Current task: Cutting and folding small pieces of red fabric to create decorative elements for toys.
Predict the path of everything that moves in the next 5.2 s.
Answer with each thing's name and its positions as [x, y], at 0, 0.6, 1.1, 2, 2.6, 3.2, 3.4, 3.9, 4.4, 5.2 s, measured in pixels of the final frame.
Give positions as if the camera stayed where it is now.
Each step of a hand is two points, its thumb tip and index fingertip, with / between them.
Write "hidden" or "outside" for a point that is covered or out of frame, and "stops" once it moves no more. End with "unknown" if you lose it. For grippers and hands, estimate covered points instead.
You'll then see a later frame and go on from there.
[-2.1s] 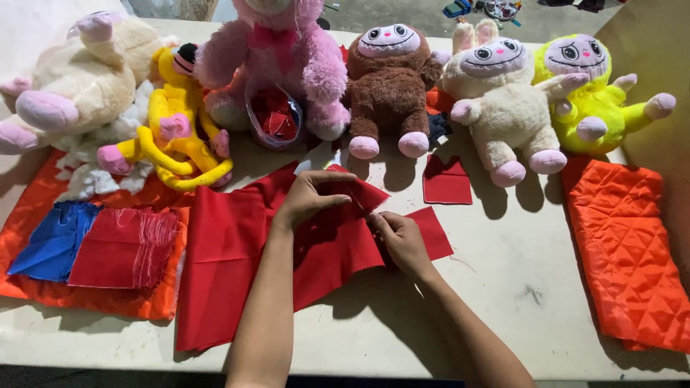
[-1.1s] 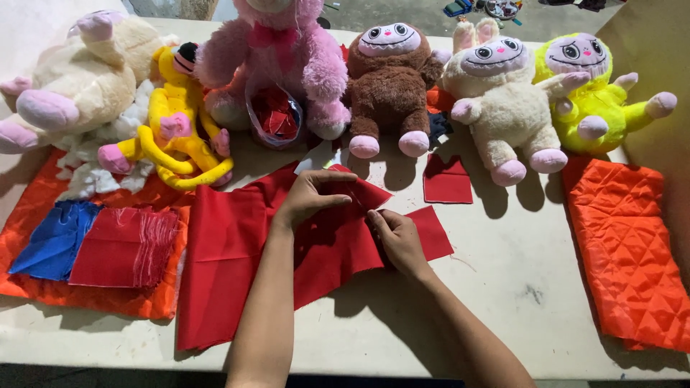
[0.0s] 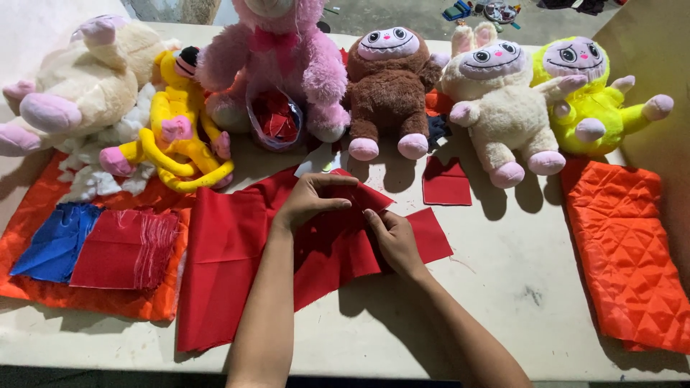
small red fabric square with white thread: [369, 196] [372, 199] [373, 200] [375, 203] [376, 202] [371, 194] [369, 194] [365, 176] stops
small black thread snips: hidden hidden hidden hidden hidden [367, 215] [388, 209] [352, 196] hidden hidden
right hand: [369, 211]/[374, 235] [365, 209]/[370, 236] [363, 202]/[368, 231] [361, 205]/[369, 237] [360, 204]/[361, 229] [378, 219]/[377, 239] [403, 205]/[385, 217] [357, 196]/[346, 196] stops

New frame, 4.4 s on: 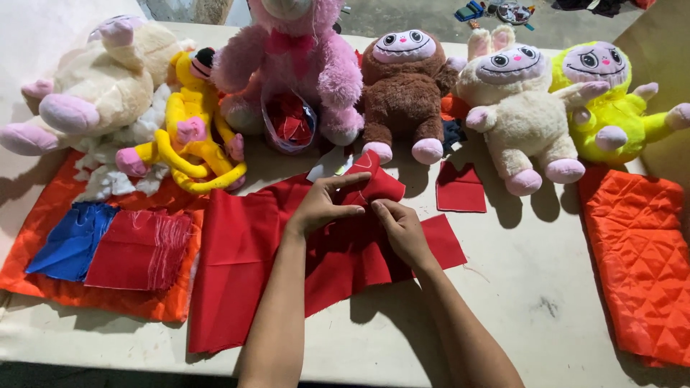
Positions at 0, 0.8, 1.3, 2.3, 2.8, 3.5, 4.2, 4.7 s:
small black thread snips: hidden hidden hidden hidden hidden hidden [373, 201] [387, 208]
left hand: [367, 217]/[369, 176] [370, 218]/[374, 177] [371, 217]/[374, 175] [374, 218]/[374, 170] [370, 204]/[373, 167] [374, 215]/[372, 163] [376, 219]/[374, 165] [366, 202]/[366, 161]
right hand: [376, 204]/[363, 206] [374, 202]/[363, 206] [374, 200]/[363, 204] [376, 196]/[365, 201] [375, 197]/[362, 201] [375, 194]/[365, 205] [377, 191]/[375, 210] [390, 197]/[392, 218]

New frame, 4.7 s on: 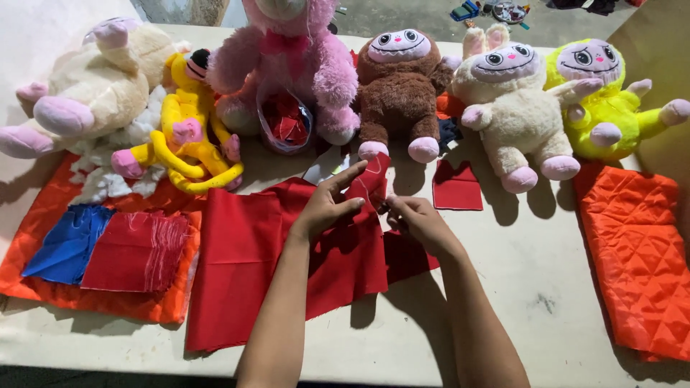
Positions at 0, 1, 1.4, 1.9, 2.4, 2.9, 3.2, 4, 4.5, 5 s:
small red fabric square with white thread: [370, 181] [380, 179] [377, 178] [382, 179] [380, 178] [382, 179] [383, 179] [384, 185] [397, 197] [400, 207]
small black thread snips: [384, 207] [374, 196] [372, 195] hidden hidden hidden hidden [384, 201] [434, 183] [429, 188]
left hand: [362, 201]/[363, 160] [369, 201]/[369, 162] [367, 201]/[365, 161] [372, 206]/[372, 163] [370, 207]/[372, 163] [370, 209]/[374, 164] [370, 211]/[373, 165] [369, 202]/[369, 165] [393, 194]/[403, 161] [397, 205]/[396, 197]
right hand: [386, 196]/[389, 217] [381, 193]/[368, 199] [378, 194]/[367, 212] [380, 192]/[368, 204] [381, 191]/[368, 200] [378, 191]/[368, 206] [377, 190]/[370, 209] [378, 189]/[376, 217] [418, 195]/[424, 166] [409, 192]/[415, 194]

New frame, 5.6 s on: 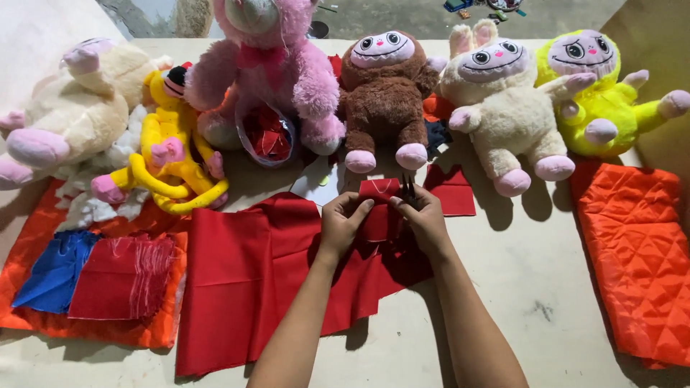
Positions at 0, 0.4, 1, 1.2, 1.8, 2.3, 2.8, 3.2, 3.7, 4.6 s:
small red fabric square with white thread: [379, 209] [383, 204] [379, 203] [378, 201] [374, 195] [366, 182] [365, 189] [343, 189] [354, 192] [350, 193]
small black thread snips: [408, 191] [416, 189] [418, 188] [414, 188] [417, 189] [401, 197] [406, 195] [392, 201] [393, 198] [388, 202]
left hand: [373, 201]/[371, 200] [367, 204]/[372, 186] [361, 207]/[369, 188] [365, 208]/[369, 183] [366, 206]/[358, 180] [366, 204]/[348, 169] [342, 198]/[329, 172] [350, 195]/[340, 181] [360, 196]/[350, 185] [357, 196]/[345, 185]
right hand: [392, 198]/[394, 194] [398, 194]/[402, 191] [396, 198]/[399, 183] [397, 200]/[399, 186] [403, 191]/[400, 182] [381, 201]/[384, 198] [389, 201]/[392, 202] [383, 206]/[380, 201] [379, 205]/[381, 205] [376, 206]/[376, 205]

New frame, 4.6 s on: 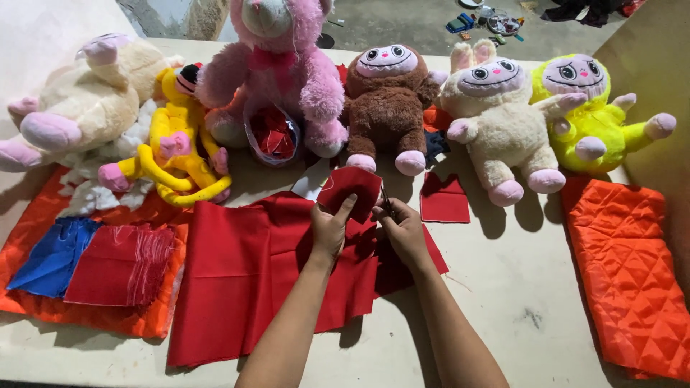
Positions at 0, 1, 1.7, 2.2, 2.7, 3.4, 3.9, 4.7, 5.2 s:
small red fabric square with white thread: [350, 194] [345, 194] [327, 187] [346, 193] [325, 186] [335, 189] [346, 193] [335, 186] [333, 188]
small black thread snips: [387, 205] [394, 205] [397, 207] [383, 202] [409, 201] [392, 205] [384, 200] [370, 205] [371, 207]
left hand: [357, 197]/[346, 186] [351, 201]/[342, 193] [334, 198]/[327, 193] [353, 201]/[346, 197] [331, 200]/[324, 195] [342, 202]/[335, 198] [352, 202]/[346, 198] [346, 185]/[329, 172] [361, 199]/[334, 184]
right hand: [376, 208]/[375, 207] [386, 200]/[383, 193] [388, 205]/[382, 209] [370, 200]/[368, 206] [395, 194]/[391, 197] [382, 198]/[379, 208] [378, 196]/[375, 197] [379, 202]/[357, 215] [378, 203]/[365, 222]

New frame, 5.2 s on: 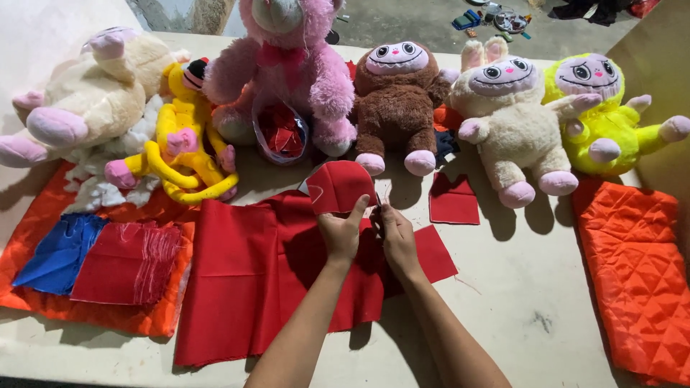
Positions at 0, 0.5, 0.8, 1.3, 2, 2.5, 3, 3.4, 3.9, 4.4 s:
small red fabric square with white thread: [341, 188] [342, 194] [341, 195] [342, 194] [345, 194] [347, 194] [348, 193] [350, 193] [354, 197] [357, 197]
left hand: [368, 199]/[341, 184] [367, 192]/[345, 183] [369, 195]/[348, 185] [369, 195]/[351, 186] [376, 196]/[361, 192] [377, 195]/[364, 192] [377, 195]/[363, 191] [381, 195]/[365, 196] [383, 197]/[371, 195] [388, 207]/[368, 195]
right hand: [386, 203]/[372, 222] [385, 202]/[373, 220] [384, 202]/[375, 225] [384, 201]/[376, 223] [389, 200]/[383, 224] [392, 200]/[384, 223] [391, 199]/[381, 220] [394, 199]/[385, 220] [395, 198]/[387, 222] [398, 198]/[390, 222]

